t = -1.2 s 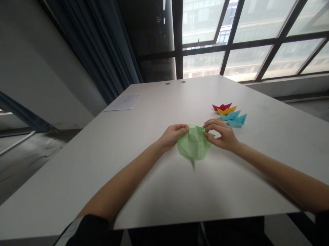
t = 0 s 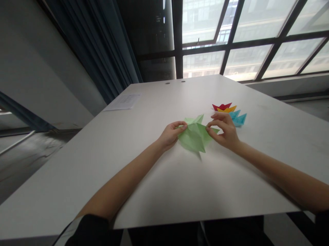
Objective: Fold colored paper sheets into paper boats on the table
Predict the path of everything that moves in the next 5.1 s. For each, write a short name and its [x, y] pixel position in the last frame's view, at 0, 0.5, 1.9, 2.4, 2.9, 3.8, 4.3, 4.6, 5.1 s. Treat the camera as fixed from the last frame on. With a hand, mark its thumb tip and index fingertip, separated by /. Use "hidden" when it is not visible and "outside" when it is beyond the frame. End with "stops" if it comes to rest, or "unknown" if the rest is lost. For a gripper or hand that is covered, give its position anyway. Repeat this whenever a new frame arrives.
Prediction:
light green origami paper: [195, 134] [191, 129] [195, 128] [194, 129] [193, 131] [194, 131] [193, 135] [193, 140] [192, 145]
left hand: [190, 127]/[187, 127] [185, 124]/[182, 123] [184, 129]/[183, 121] [187, 127]/[185, 122] [192, 129]/[190, 127] [187, 127]/[185, 125] [191, 129]/[189, 127] [193, 130]/[192, 129] [193, 134]/[193, 133]
right hand: [208, 129]/[208, 128] [206, 125]/[205, 114] [209, 125]/[207, 120] [207, 126]/[206, 121] [202, 130]/[201, 125] [205, 126]/[205, 123] [204, 127]/[203, 126] [200, 129]/[198, 128] [204, 136]/[203, 135]

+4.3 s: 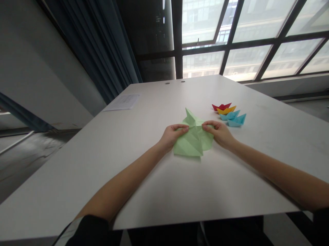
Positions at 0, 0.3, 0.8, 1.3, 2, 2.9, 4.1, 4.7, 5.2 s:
light green origami paper: [193, 135] [193, 140] [191, 145] [192, 146] [193, 149] [199, 139] [203, 130] [201, 134] [202, 143]
left hand: [190, 129]/[189, 128] [193, 131]/[192, 130] [192, 134]/[192, 133] [193, 136]/[192, 135] [191, 135]/[191, 133] [183, 128]/[186, 122] [186, 131]/[185, 127] [188, 130]/[187, 131] [203, 140]/[198, 132]
right hand: [203, 128]/[202, 127] [200, 130]/[198, 129] [204, 136]/[203, 136] [207, 138]/[206, 139] [207, 137]/[209, 139] [211, 129]/[215, 131] [216, 122]/[218, 123] [213, 124]/[215, 125] [206, 132]/[210, 134]

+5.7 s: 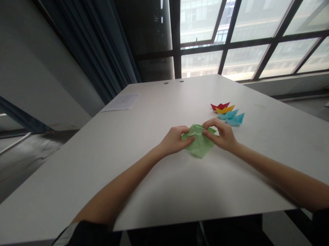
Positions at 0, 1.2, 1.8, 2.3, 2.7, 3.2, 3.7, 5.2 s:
light green origami paper: [199, 140] [196, 146] [202, 155] [204, 159] [204, 165] [199, 149] [193, 140] [199, 127]
left hand: [195, 138]/[193, 140] [191, 131]/[190, 132] [195, 134]/[194, 137] [199, 137]/[198, 139] [201, 139]/[199, 142] [199, 135]/[191, 135] [190, 126]/[184, 122] [188, 132]/[190, 130]
right hand: [203, 132]/[205, 131] [200, 136]/[200, 139] [201, 133]/[200, 131] [200, 133]/[200, 136] [201, 136]/[200, 138] [203, 134]/[203, 128] [202, 135]/[198, 135] [205, 123]/[207, 115]

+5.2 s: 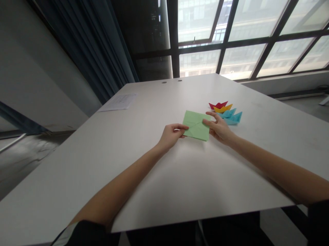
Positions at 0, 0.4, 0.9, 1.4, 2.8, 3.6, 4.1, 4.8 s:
light green origami paper: [197, 126] [190, 126] [192, 136] [188, 135] stops
left hand: [186, 130]/[188, 129] [185, 135]/[188, 130] [191, 143]/[190, 137] [190, 141]/[188, 131] [181, 136]/[178, 130] [178, 138]/[182, 137] [185, 139]/[182, 138] [180, 136]/[177, 132]
right hand: [203, 121]/[205, 114] [200, 129]/[202, 115] [199, 132]/[195, 129] [192, 140]/[190, 138] [197, 135]/[195, 126] [201, 134]/[194, 135] [194, 139]/[190, 135] [195, 140]/[189, 135]

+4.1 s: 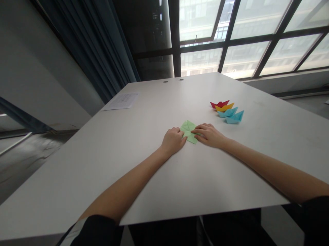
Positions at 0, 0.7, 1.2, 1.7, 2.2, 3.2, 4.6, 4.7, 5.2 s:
light green origami paper: [189, 132] [188, 132] [189, 132] [189, 132] [190, 131] [189, 131] [188, 117] [188, 118] [187, 131]
left hand: [186, 137]/[183, 136] [182, 134]/[179, 130] [179, 137]/[183, 136] [181, 137]/[186, 137] [183, 137]/[187, 135] [183, 137]/[188, 133] [186, 130]/[179, 123] [185, 131]/[179, 123] [175, 128]/[177, 124]
right hand: [196, 136]/[191, 133] [196, 138]/[190, 133] [196, 137]/[192, 133] [196, 137]/[190, 132] [199, 138]/[193, 142] [200, 139]/[192, 141] [196, 128]/[202, 119] [198, 127]/[203, 118] [199, 135]/[194, 134]

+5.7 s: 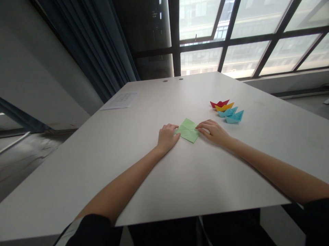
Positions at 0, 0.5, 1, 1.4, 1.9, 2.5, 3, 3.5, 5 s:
left hand: [179, 133]/[178, 128] [179, 133]/[179, 129] [179, 134]/[179, 132] [179, 134]/[180, 132] [179, 134]/[183, 131] [181, 135]/[184, 136] [187, 140]/[185, 133] [188, 140]/[187, 134] [189, 140]/[186, 137]
right hand: [200, 131]/[196, 131] [202, 130]/[199, 127] [202, 131]/[201, 130] [203, 129]/[200, 130] [203, 130]/[198, 128] [203, 134]/[194, 136] [194, 138]/[190, 133] [194, 145]/[190, 138] [194, 145]/[190, 136]

